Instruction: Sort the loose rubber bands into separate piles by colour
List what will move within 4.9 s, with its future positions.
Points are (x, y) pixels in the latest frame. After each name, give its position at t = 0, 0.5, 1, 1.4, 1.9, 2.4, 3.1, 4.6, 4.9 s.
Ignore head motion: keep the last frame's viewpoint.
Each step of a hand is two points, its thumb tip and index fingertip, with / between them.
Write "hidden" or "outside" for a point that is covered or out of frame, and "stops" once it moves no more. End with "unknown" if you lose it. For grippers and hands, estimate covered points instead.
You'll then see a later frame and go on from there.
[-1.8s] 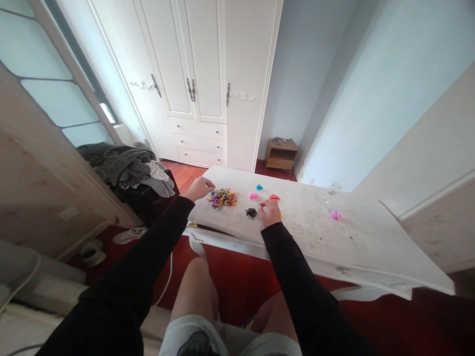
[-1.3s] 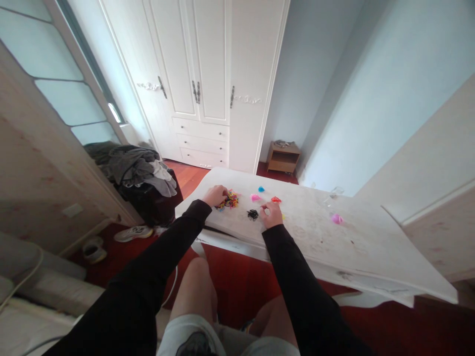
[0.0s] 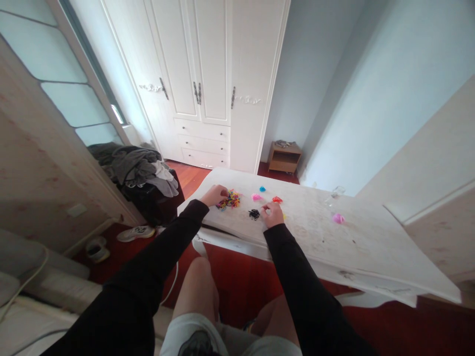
small bunch of mixed rubber bands: hidden (226, 192) (249, 199) (255, 208) (254, 211) (257, 211) (254, 209) (257, 212) (258, 212)
left hand: (227, 199)/(227, 199) (227, 195)/(227, 196) (249, 199)/(247, 200) (255, 208)/(253, 209) (257, 210)/(253, 210) stops
right hand: (263, 209)/(263, 212) (263, 209)/(262, 212) (258, 208)/(260, 211) (256, 210)/(256, 213) (253, 212)/(256, 215) (259, 210)/(260, 214) (274, 206)/(273, 209) (255, 217)/(257, 216) (256, 217)/(257, 220)

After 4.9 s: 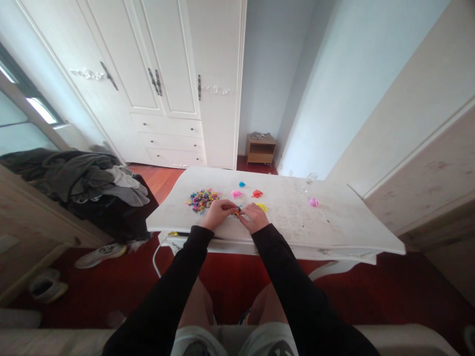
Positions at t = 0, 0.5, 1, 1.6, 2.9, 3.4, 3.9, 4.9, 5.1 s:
small bunch of mixed rubber bands: (239, 210) (239, 209) (239, 210) (238, 209) (236, 206) (239, 181) hidden hidden hidden
left hand: (238, 210)/(237, 209) (239, 210)/(237, 209) (239, 211)/(237, 210) (239, 210)/(236, 209) (238, 207)/(236, 209) (238, 180)/(238, 182) (229, 181)/(227, 186) (195, 203)/(196, 204) (194, 202)/(195, 204)
right hand: (238, 215)/(239, 217) (239, 213)/(240, 214) (240, 212)/(240, 215) (269, 206)/(268, 209) (262, 191)/(263, 193) (265, 190)/(265, 192) (265, 190)/(265, 193) (278, 210)/(277, 212) (275, 211)/(274, 213)

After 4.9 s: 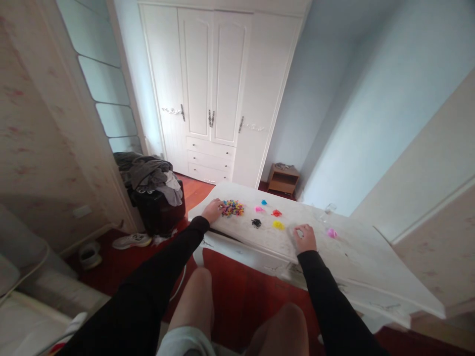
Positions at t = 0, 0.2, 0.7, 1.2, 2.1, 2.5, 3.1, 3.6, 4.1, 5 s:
black rubber band: hidden hidden hidden hidden hidden hidden (256, 195) (256, 199) (260, 201) (254, 217)
left hand: (225, 208)/(225, 209) (224, 207)/(225, 209) (223, 206)/(223, 205) (222, 205)/(221, 207) (224, 208)/(224, 206) (229, 200)/(227, 201) (255, 198)/(254, 197) (256, 201)/(255, 203) (258, 202)/(258, 204) (257, 199)/(258, 199)
right hand: (294, 229)/(294, 232) (291, 230)/(291, 232) (289, 231)/(288, 233) (290, 233)/(289, 235) (293, 232)/(293, 235) (294, 232)/(293, 234) (293, 227)/(291, 228) (256, 200)/(256, 198) (262, 202)/(260, 203) (255, 219)/(255, 218)

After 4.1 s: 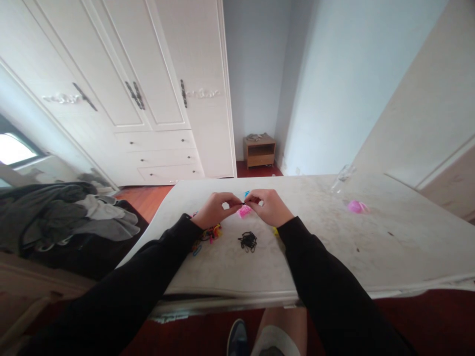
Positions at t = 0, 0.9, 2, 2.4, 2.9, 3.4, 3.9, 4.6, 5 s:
black rubber band: (243, 203) (243, 237) hidden hidden hidden hidden hidden hidden hidden
pink rubber band: hidden (237, 199) (241, 205) (244, 210) hidden hidden hidden hidden hidden
left hand: (241, 206)/(241, 208) (237, 201)/(239, 199) (241, 206)/(240, 198) (220, 193)/(218, 196) (208, 208)/(205, 208) (207, 210)/(204, 212) (208, 210)/(204, 208) (206, 216)/(208, 208) (204, 214)/(208, 206)
right hand: (248, 204)/(244, 206) (246, 241)/(245, 236) (246, 207)/(244, 209) (250, 211)/(246, 212) (246, 209)/(242, 210) (247, 208)/(244, 209) stops

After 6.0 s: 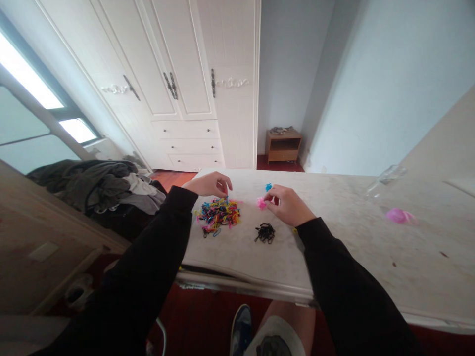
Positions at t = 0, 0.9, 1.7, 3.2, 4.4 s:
blue rubber band: (226, 199) hidden hidden (253, 204) (252, 203)
left hand: (226, 198)/(230, 193) (255, 203)/(252, 196) (256, 201)/(254, 197) (260, 202)/(257, 198) (260, 199)/(255, 199)
right hand: (269, 203)/(266, 206) (260, 204)/(259, 205) (267, 196)/(268, 200) stops

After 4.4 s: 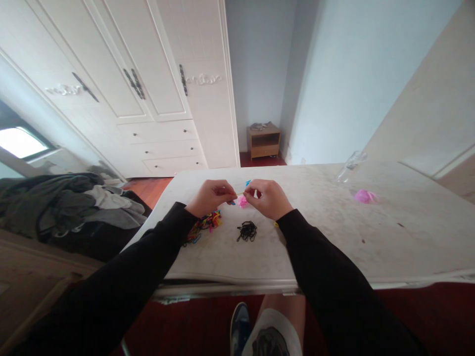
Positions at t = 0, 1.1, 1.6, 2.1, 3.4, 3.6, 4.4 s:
yellow rubber band: (240, 195) (285, 211) hidden hidden hidden hidden hidden
blue rubber band: (231, 203) (233, 207) (236, 214) (239, 217) (241, 205) (241, 204) (242, 197)
left hand: (238, 197)/(234, 198) (241, 201)/(236, 195) (245, 210)/(244, 200) (248, 214)/(247, 203) (246, 202)/(241, 197) stops
right hand: (246, 194)/(247, 198) (287, 211)/(287, 211) (257, 205)/(253, 201) (252, 218)/(241, 210) (259, 220)/(249, 216) (257, 226)/(245, 219) (257, 205)/(252, 206)

